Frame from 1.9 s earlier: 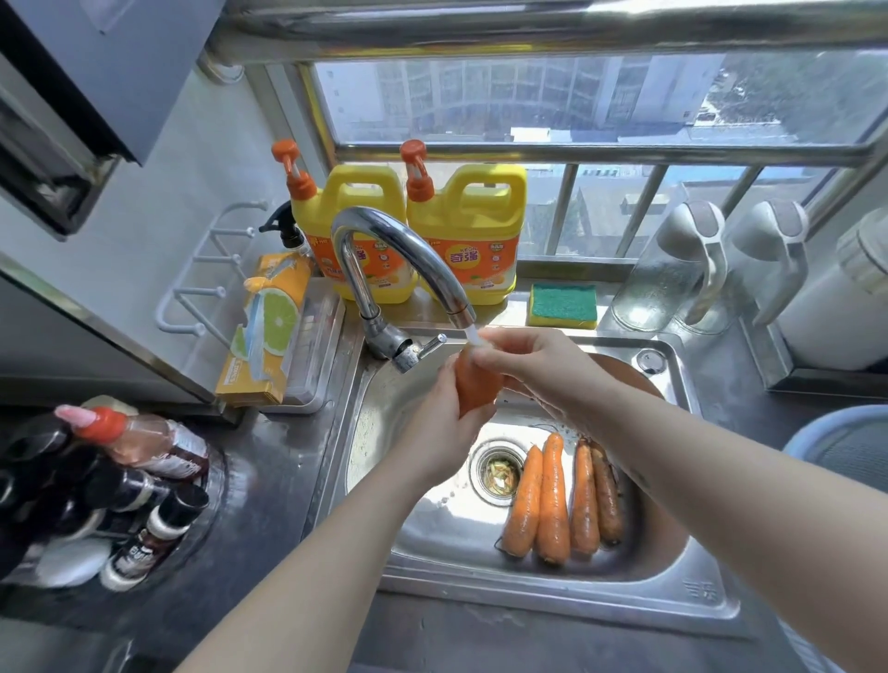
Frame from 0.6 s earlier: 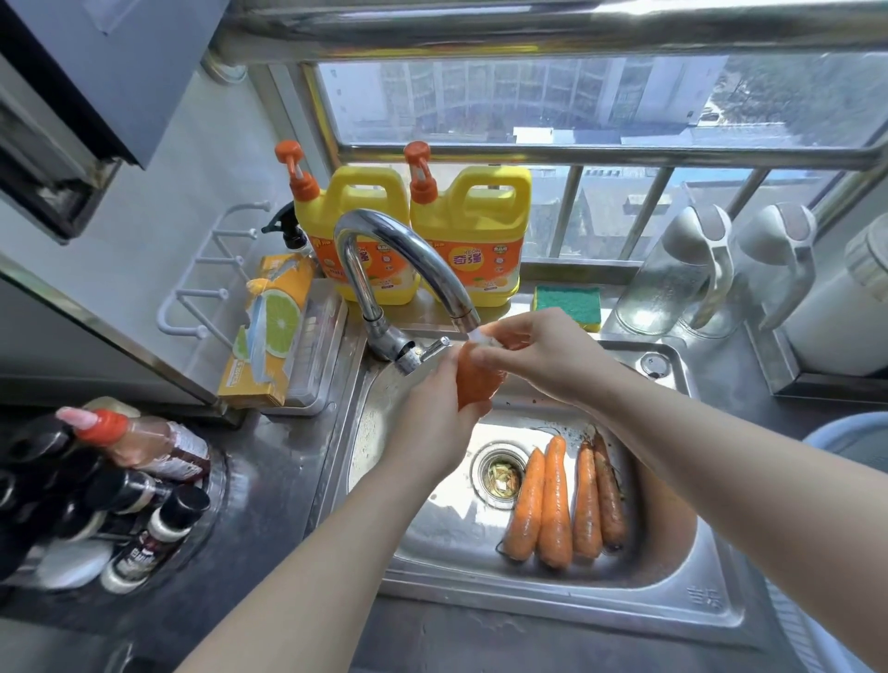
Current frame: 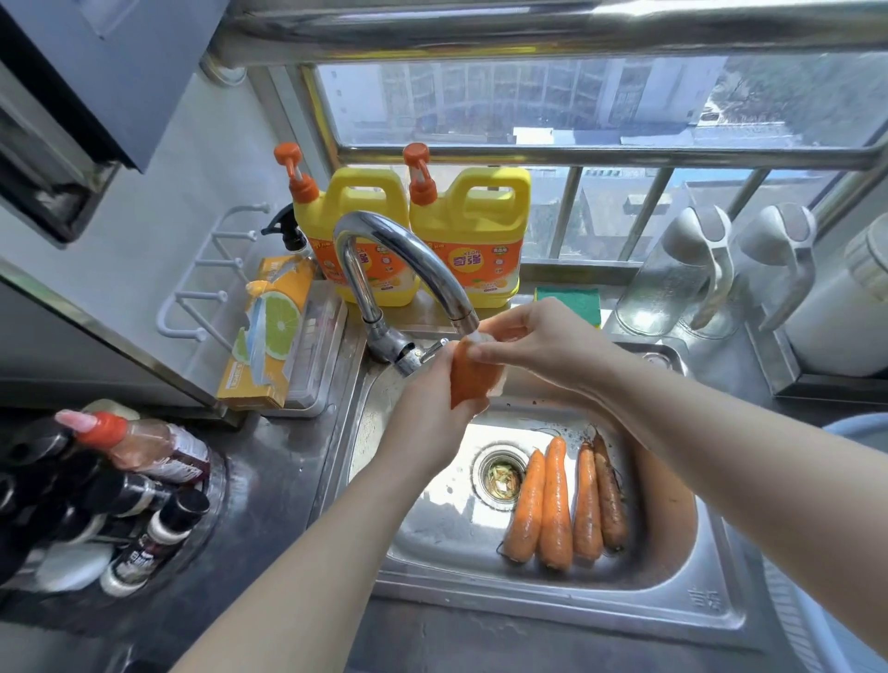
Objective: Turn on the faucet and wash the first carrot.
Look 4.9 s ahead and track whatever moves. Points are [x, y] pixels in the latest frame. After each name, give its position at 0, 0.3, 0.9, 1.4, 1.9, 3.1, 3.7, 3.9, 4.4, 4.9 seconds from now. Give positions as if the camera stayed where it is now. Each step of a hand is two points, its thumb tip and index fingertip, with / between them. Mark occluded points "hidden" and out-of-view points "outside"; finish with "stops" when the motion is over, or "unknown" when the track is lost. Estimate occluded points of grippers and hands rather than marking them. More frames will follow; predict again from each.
large orange carrot: [473, 375] [474, 377] [473, 385] [473, 395] [470, 384] [471, 375] [505, 402] [504, 395] [515, 383] [502, 383]
left hand: [484, 399]/[471, 342] [487, 402]/[475, 343] [496, 413]/[478, 353] [487, 432]/[478, 382] [487, 414]/[476, 363] [488, 403]/[482, 356] [489, 381]/[481, 374] [472, 358]/[479, 357] [472, 358]/[496, 349] [467, 343]/[484, 345]
right hand: [466, 352]/[466, 343] [469, 344]/[468, 343] [479, 381]/[472, 346] [479, 416]/[473, 376] [477, 372]/[469, 362] [464, 363]/[472, 351] [499, 453]/[490, 405] [502, 436]/[498, 387] [522, 436]/[516, 411] [496, 408]/[520, 379]

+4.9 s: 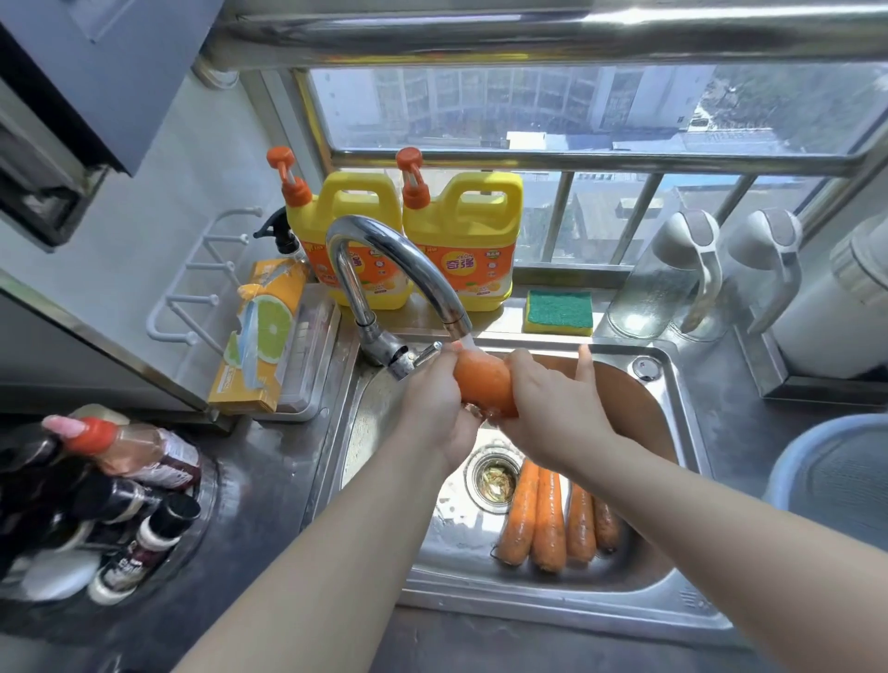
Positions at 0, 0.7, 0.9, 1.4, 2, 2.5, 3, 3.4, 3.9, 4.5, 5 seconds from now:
large orange carrot: [495, 386] [502, 380] [504, 375] [495, 382] [493, 374] [488, 382] [495, 380] [491, 377] [495, 378] [495, 373] [496, 367]
left hand: [461, 346]/[477, 349] [480, 377]/[484, 349] [482, 353]/[489, 342] [469, 363]/[473, 351] [472, 346]/[464, 343] [463, 365]/[452, 350] [480, 379]/[466, 344] [475, 386]/[465, 356] [476, 379]/[473, 357] [468, 359]/[464, 350] [477, 367]/[468, 348]
right hand: [490, 411]/[513, 381] [503, 406]/[517, 372] [507, 397]/[517, 364] [506, 402]/[510, 378] [502, 389]/[516, 371] [483, 413]/[502, 390] [489, 413]/[507, 385] [498, 369]/[504, 399] [494, 405]/[515, 411] [491, 404]/[516, 398] [493, 396]/[512, 380]

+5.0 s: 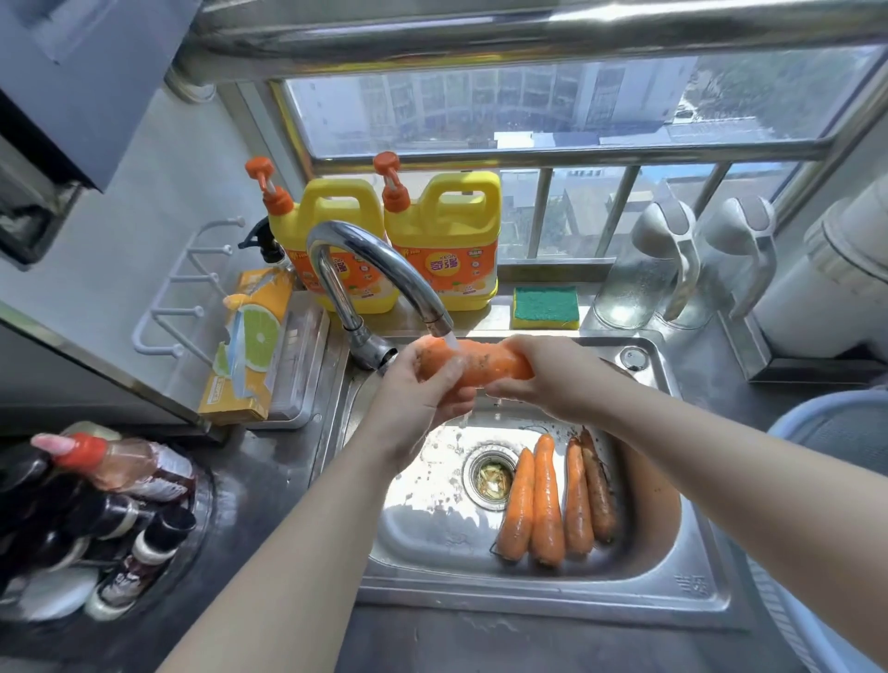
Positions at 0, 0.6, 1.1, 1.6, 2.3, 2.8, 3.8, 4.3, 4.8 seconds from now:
large orange carrot: [481, 364] [481, 363] [481, 374] [482, 374] [489, 381] [483, 369] [488, 364] stops
left hand: [462, 364]/[453, 346] [452, 369]/[444, 343] [450, 358]/[452, 349] [451, 352]/[457, 352] [452, 361]/[466, 358] [457, 341]/[469, 356] [456, 341]/[472, 352] [457, 356]/[471, 347] [456, 352]/[465, 340]
right hand: [479, 392]/[498, 376] [481, 388]/[494, 367] [479, 391]/[497, 398] [483, 387]/[501, 395] [489, 409]/[498, 371] [487, 396]/[487, 347] [494, 383]/[497, 342] stops

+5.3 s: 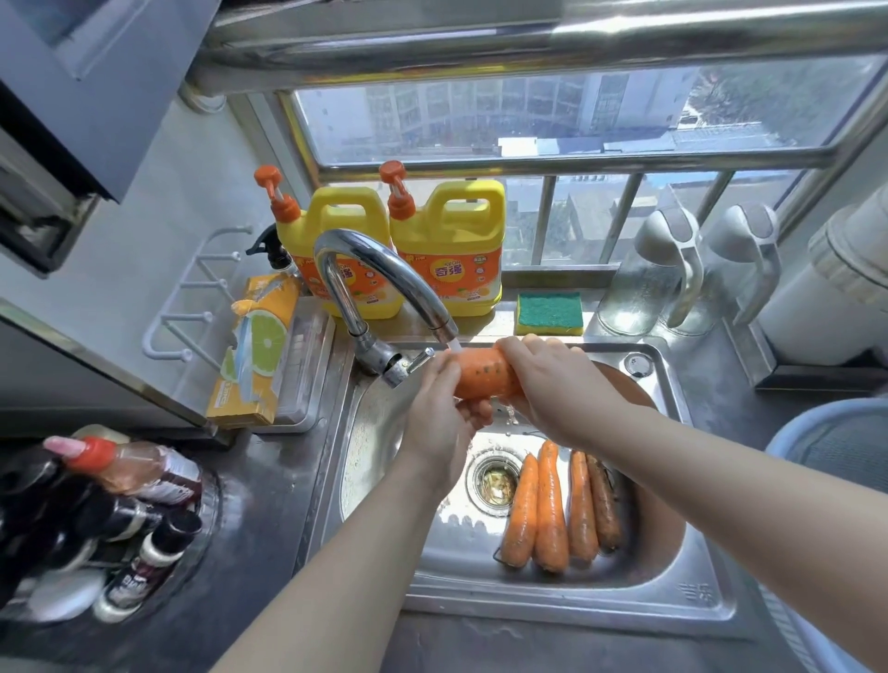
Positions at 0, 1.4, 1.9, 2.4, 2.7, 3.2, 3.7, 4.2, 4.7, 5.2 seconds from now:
large orange carrot: [490, 372] [476, 375] [485, 362] [474, 363] [469, 360] [472, 360] [475, 358] [472, 359] [473, 358] [460, 367]
left hand: [457, 366]/[471, 357] [453, 357]/[453, 356] [469, 371]/[470, 350] [460, 364]/[447, 349] [453, 351]/[444, 349] [461, 364]/[439, 345] [460, 360]/[444, 347] [454, 349]/[450, 348] [460, 365]/[448, 349] [441, 369]/[443, 352]
right hand: [496, 392]/[496, 350] [494, 381]/[489, 354] [494, 372]/[495, 342] [480, 370]/[474, 333] [484, 363]/[477, 334] [484, 363]/[476, 330] [489, 362]/[477, 330] [482, 364]/[478, 333] [478, 371]/[479, 340] [452, 359]/[457, 366]

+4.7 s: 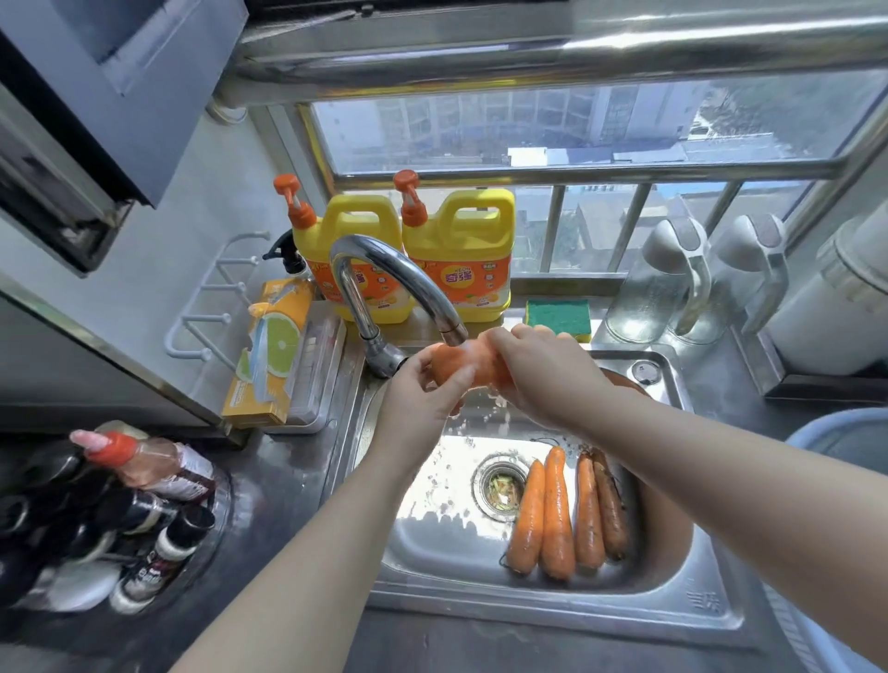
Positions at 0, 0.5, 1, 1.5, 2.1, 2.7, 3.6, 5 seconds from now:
large orange carrot: [481, 362] [469, 370] [470, 372] [470, 371] [470, 368] stops
left hand: [468, 369]/[457, 353] [450, 372]/[452, 356] [454, 377]/[454, 361] [445, 372]/[431, 348] [437, 373]/[426, 347] [428, 373]/[415, 348] [449, 373]/[437, 348] [446, 368]/[439, 347]
right hand: [487, 375]/[487, 345] [461, 363]/[465, 370] [471, 387]/[469, 376] [460, 358]/[453, 358] [469, 363]/[459, 351] [464, 380]/[456, 363] [463, 370]/[464, 357] [460, 367]/[479, 381]

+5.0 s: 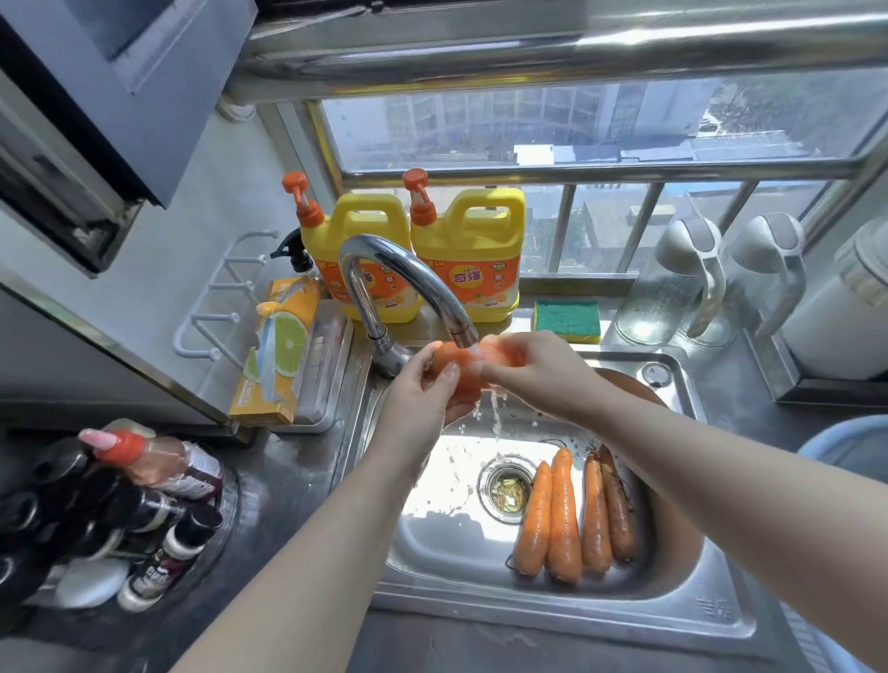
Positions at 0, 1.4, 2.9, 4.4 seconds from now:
large orange carrot: [473, 366] [472, 373] [489, 364] [492, 366]
left hand: [454, 369]/[448, 348] [460, 374]/[448, 357] [462, 367]/[463, 361] [466, 365]/[465, 369]
right hand: [469, 369]/[488, 382] [478, 350]/[475, 351] [506, 375]/[505, 348] [503, 375]/[505, 349]

